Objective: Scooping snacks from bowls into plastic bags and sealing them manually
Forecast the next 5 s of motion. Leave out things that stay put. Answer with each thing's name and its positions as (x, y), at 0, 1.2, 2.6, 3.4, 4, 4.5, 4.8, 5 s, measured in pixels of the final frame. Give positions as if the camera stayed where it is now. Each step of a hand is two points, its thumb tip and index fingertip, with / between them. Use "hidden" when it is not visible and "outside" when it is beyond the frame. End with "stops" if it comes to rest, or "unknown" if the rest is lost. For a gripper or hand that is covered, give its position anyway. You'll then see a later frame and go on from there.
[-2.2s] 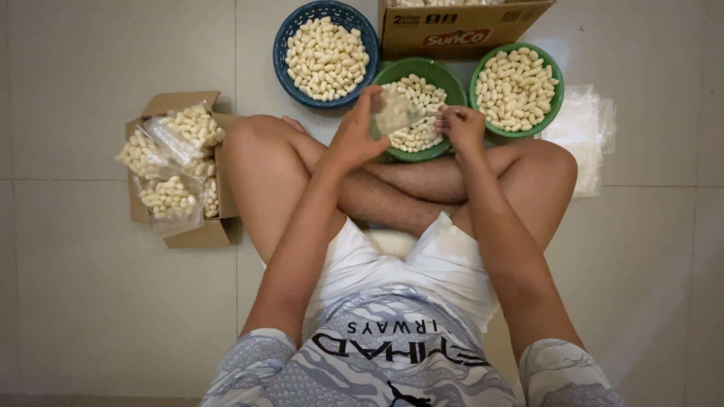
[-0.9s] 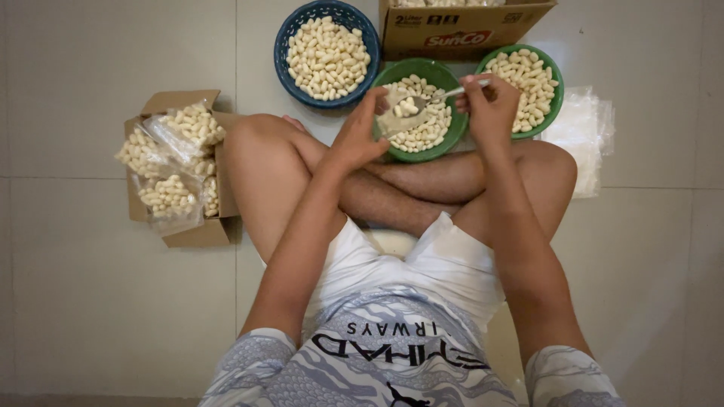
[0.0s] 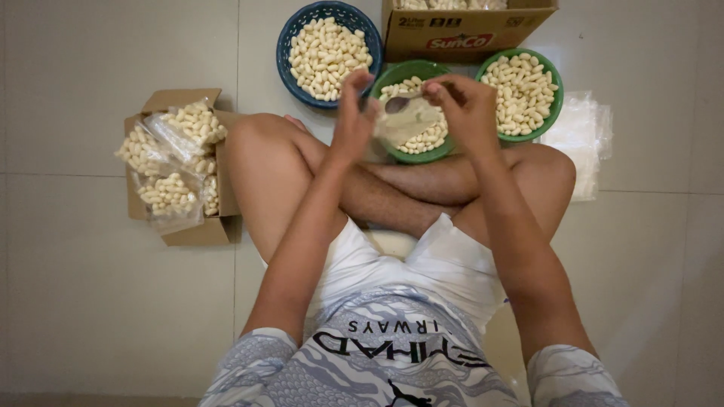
clear plastic bag with a few snacks: (403, 119) (395, 115) (379, 111) (395, 109) stops
metal spoon: (419, 98) (524, 33) (445, 116) (453, 68) (487, 75) (430, 123) (431, 120) (439, 116)
left hand: (375, 100)/(369, 74) (360, 100)/(383, 99) (349, 92)/(369, 108) (363, 106)/(379, 110) (367, 105)/(385, 105) (364, 97)/(378, 105) stops
right hand: (429, 84)/(424, 86) (593, 31)/(573, 36) (470, 108)/(466, 112) (484, 46)/(478, 63) (537, 71)/(518, 79) (449, 113)/(443, 118) (456, 112)/(449, 114) (463, 111)/(456, 112)

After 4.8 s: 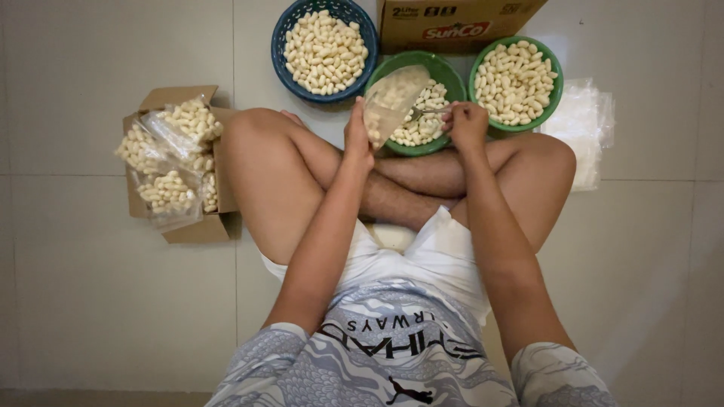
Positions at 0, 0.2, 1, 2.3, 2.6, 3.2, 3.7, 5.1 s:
clear plastic bag with a few snacks: (391, 102) (394, 102) (396, 102) (376, 106) (379, 106) (380, 105) (381, 104) (386, 100)
metal spoon: (431, 112) (439, 108) (482, 44) (448, 103) (433, 110) (428, 118) (431, 112) (475, 47)
right hand: (455, 104)/(449, 106) (463, 102)/(455, 104) (536, 31)/(515, 34) (465, 94)/(465, 94) (453, 104)/(452, 103) (448, 109)/(445, 109) (456, 106)/(450, 106) (525, 39)/(513, 47)

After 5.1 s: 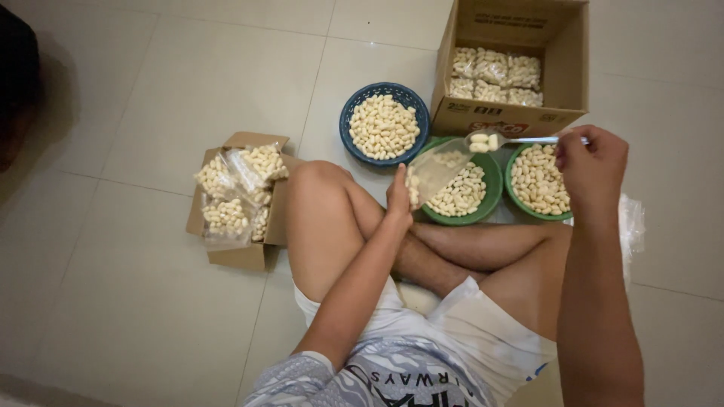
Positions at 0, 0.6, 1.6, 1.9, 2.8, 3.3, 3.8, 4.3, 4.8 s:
metal spoon: (523, 140) (484, 154) (544, 164) (485, 185) (486, 189) (487, 184) (571, 153) (517, 155) (512, 175)
right hand: (566, 141)/(555, 145) (510, 141)/(502, 145) (579, 171)/(571, 174) (510, 189)/(505, 189) (503, 188)/(500, 190) (507, 189)/(503, 188) (599, 176)/(591, 174) (559, 176)/(555, 169) (543, 181)/(539, 179)

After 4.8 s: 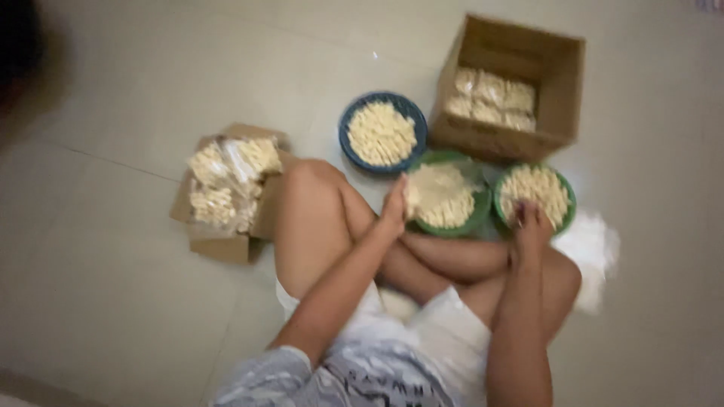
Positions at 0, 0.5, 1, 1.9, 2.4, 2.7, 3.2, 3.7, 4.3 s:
clear plastic bag with a few snacks: (436, 189) (429, 181) (428, 182) (417, 185) (420, 185) (425, 184) stops
metal spoon: (502, 192) (485, 192) (467, 205) (510, 195) (497, 162) (483, 163) (492, 193) (470, 209) (464, 206)
left hand: (408, 171)/(418, 178) (406, 168)/(421, 173) (404, 168)/(419, 173) (386, 167)/(411, 172) (386, 166)/(409, 176) (392, 162)/(414, 173) (395, 169)/(413, 181) (396, 167)/(412, 180) (391, 171)/(408, 183)
right hand: (531, 200)/(527, 198) (499, 197)/(496, 192) (493, 201)/(486, 200) (546, 187)/(540, 190) (539, 150)/(528, 150) (518, 153)/(507, 159) (524, 199)/(511, 206) (487, 213)/(491, 212) (357, 282)/(340, 255)

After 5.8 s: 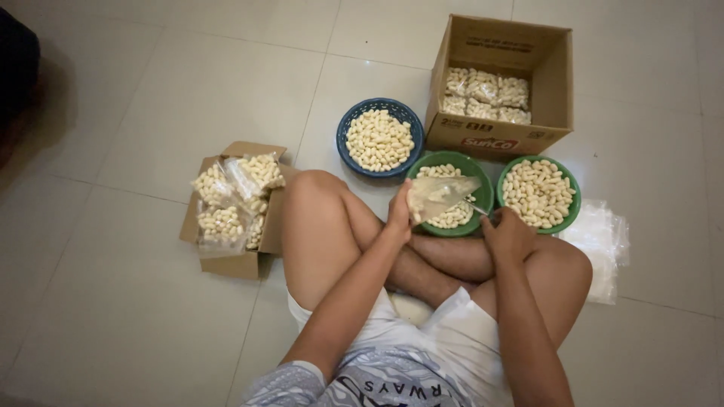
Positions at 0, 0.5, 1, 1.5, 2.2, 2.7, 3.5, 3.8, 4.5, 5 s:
clear plastic bag with a few snacks: (438, 196) (439, 197) (438, 195) (414, 183) (419, 186) (400, 176) (410, 177) (413, 181) (424, 187) (426, 188)
metal spoon: (475, 208) (476, 207) (475, 206) (473, 203) (463, 200) (446, 194) (475, 204) (479, 204) (475, 200) (487, 190)
left hand: (411, 177)/(420, 184) (411, 177)/(421, 183) (410, 177)/(418, 185) (393, 171)/(405, 172) (392, 173)/(405, 174) (385, 167)/(401, 177) (391, 171)/(405, 176) (392, 171)/(406, 176) (398, 172)/(412, 175) (399, 173)/(412, 176)
right hand: (484, 218)/(496, 217) (482, 220)/(489, 222) (469, 222)/(482, 222) (478, 218)/(490, 210) (476, 207)/(477, 207) (460, 209)/(461, 201) (504, 208)/(504, 204) (506, 198)/(504, 195) (486, 207)/(488, 206) (501, 202)/(502, 199)

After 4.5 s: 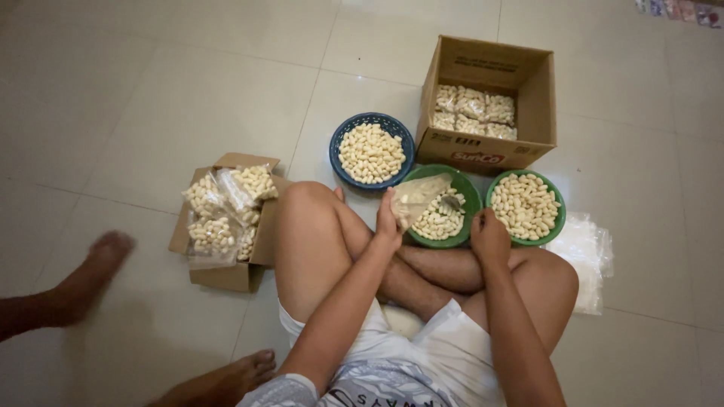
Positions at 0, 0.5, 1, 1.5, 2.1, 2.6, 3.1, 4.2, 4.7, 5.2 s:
clear plastic bag with a few snacks: (416, 199) (418, 200) (416, 197) (418, 201) (422, 203) (423, 203) (425, 204) (427, 207) (429, 207) (416, 203)
metal spoon: (466, 211) (477, 202) (477, 195) (460, 218) (464, 217) (458, 219) (455, 222) stops
right hand: (476, 218)/(478, 218) (490, 213)/(491, 210) (488, 201)/(490, 198) (471, 220)/(473, 219) (474, 220)/(475, 220) (467, 223)/(473, 223) (460, 227)/(468, 228) (460, 225)/(457, 227) (456, 227)/(457, 229) (464, 224)/(464, 225)

